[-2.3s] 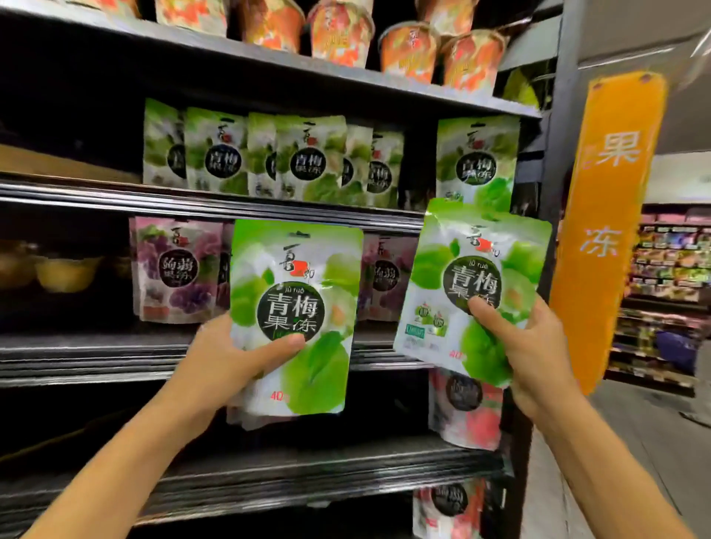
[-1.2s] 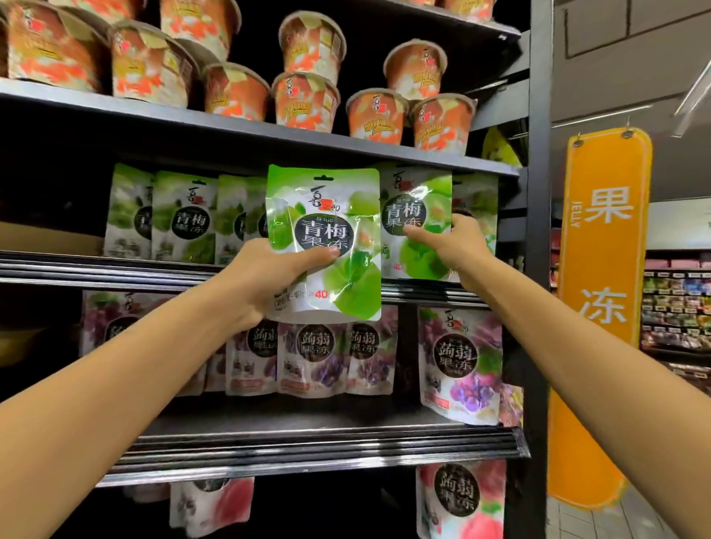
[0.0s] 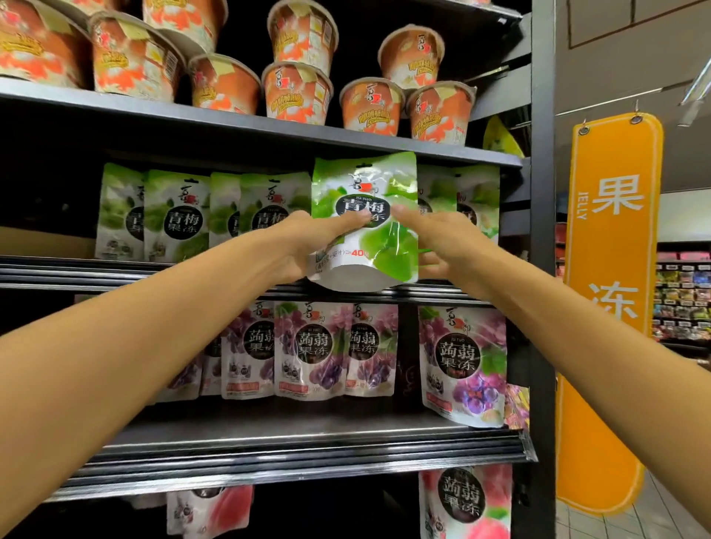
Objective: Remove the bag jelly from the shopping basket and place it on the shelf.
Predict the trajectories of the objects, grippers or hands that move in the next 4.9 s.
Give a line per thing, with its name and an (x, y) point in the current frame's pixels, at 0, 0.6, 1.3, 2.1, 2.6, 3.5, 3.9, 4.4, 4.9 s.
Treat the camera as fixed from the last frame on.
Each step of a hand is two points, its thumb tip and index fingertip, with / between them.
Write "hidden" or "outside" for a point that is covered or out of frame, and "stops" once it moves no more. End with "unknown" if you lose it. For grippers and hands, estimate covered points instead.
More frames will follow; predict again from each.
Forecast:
green plum jelly bag: (364, 220) (346, 210) (354, 213) (353, 195) stops
left hand: (374, 213)/(338, 232) (340, 240)/(343, 223) (345, 253)/(348, 244) (278, 288)/(294, 286) outside unknown
right hand: (388, 212)/(390, 234) (350, 226)/(360, 218) (390, 259)/(394, 249) (366, 263)/(362, 258) outside unknown

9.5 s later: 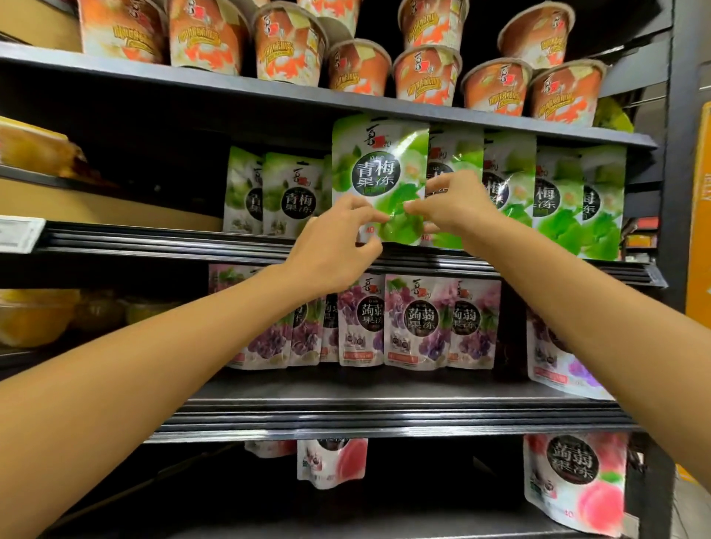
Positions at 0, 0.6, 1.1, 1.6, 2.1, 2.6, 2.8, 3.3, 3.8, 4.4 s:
left hand: (380, 233)/(390, 216) (386, 241)/(394, 219) (314, 317)/(335, 321) outside outside outside outside outside outside outside
right hand: (401, 209)/(418, 196) (421, 223)/(429, 207) (383, 282)/(383, 270) outside outside unknown

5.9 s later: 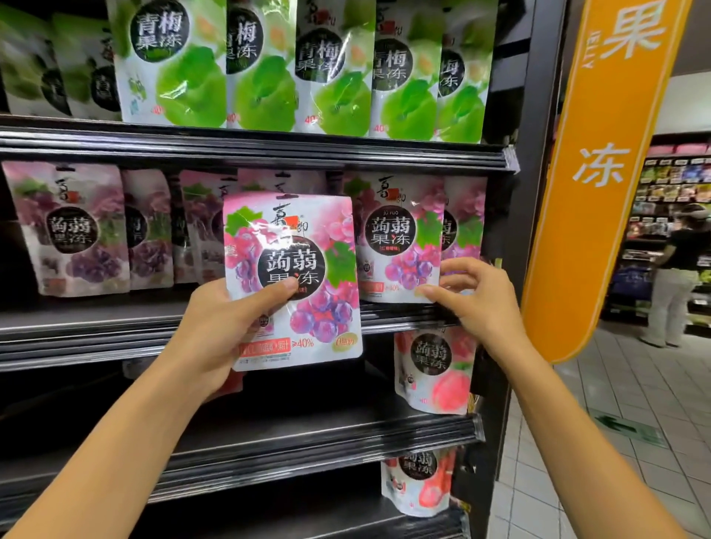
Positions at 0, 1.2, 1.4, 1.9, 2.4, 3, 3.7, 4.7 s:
pink grape jelly bag: (393, 237) (395, 236) (412, 231) stops
pink grape jelly bag: (292, 278) (307, 272) (313, 270) (359, 240) (344, 238) (342, 237) (325, 237) (325, 237)
left hand: (293, 289)/(291, 280) (309, 281)/(302, 271) (316, 277)/(309, 271) (318, 237)/(296, 220) (343, 312)/(346, 282) (340, 318)/(343, 290) (259, 376)/(280, 371) outside
right hand: (418, 289)/(436, 271) (419, 283)/(431, 280) (437, 267)/(443, 265) (372, 256)/(379, 253) (370, 271)/(385, 261) (379, 278)/(398, 278) (347, 325)/(342, 337) outside

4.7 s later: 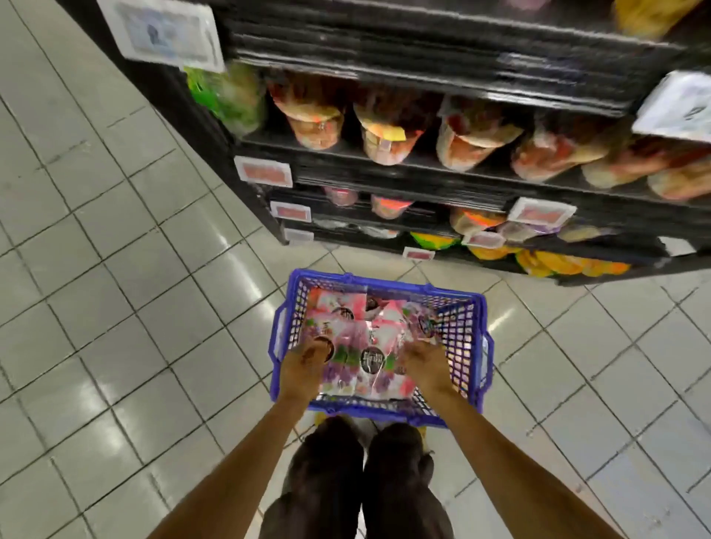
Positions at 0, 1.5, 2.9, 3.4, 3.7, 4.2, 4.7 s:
pink grape jelly bag: (379, 359) outside hidden hidden hidden hidden hidden
pink grape jelly bag: (331, 353) (609, 159) hidden hidden hidden hidden hidden
left hand: (322, 352)/(327, 351) (618, 323)/(490, 193) unknown
right hand: (402, 354)/(392, 356) outside unknown

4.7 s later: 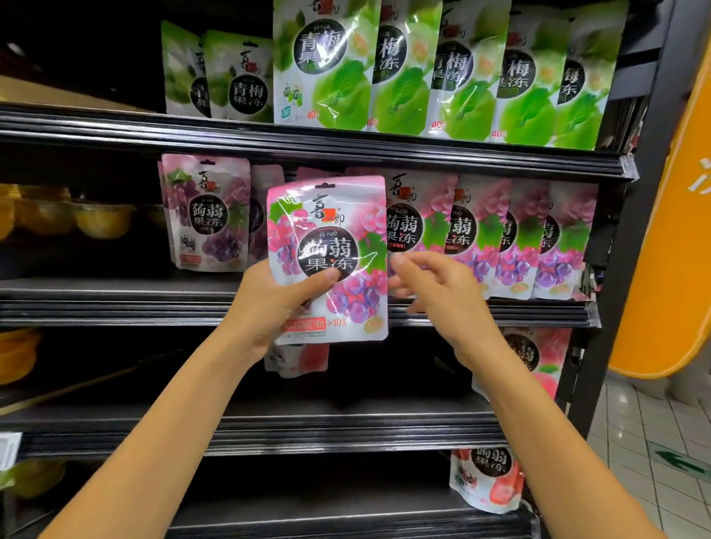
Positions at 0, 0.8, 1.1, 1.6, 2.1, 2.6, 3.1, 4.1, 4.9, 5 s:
pink grape jelly bag: (328, 259) (349, 229) (357, 230) (362, 231) (360, 235) hidden hidden hidden hidden hidden
left hand: (337, 276)/(328, 258) (343, 298)/(353, 272) (358, 300)/(361, 270) (357, 302)/(361, 277) (300, 357)/(315, 349) outside outside outside outside outside
right hand: (391, 259)/(388, 263) (374, 257)/(380, 248) (395, 272)/(401, 258) (401, 277)/(409, 269) (371, 324)/(369, 321) outside outside outside outside outside

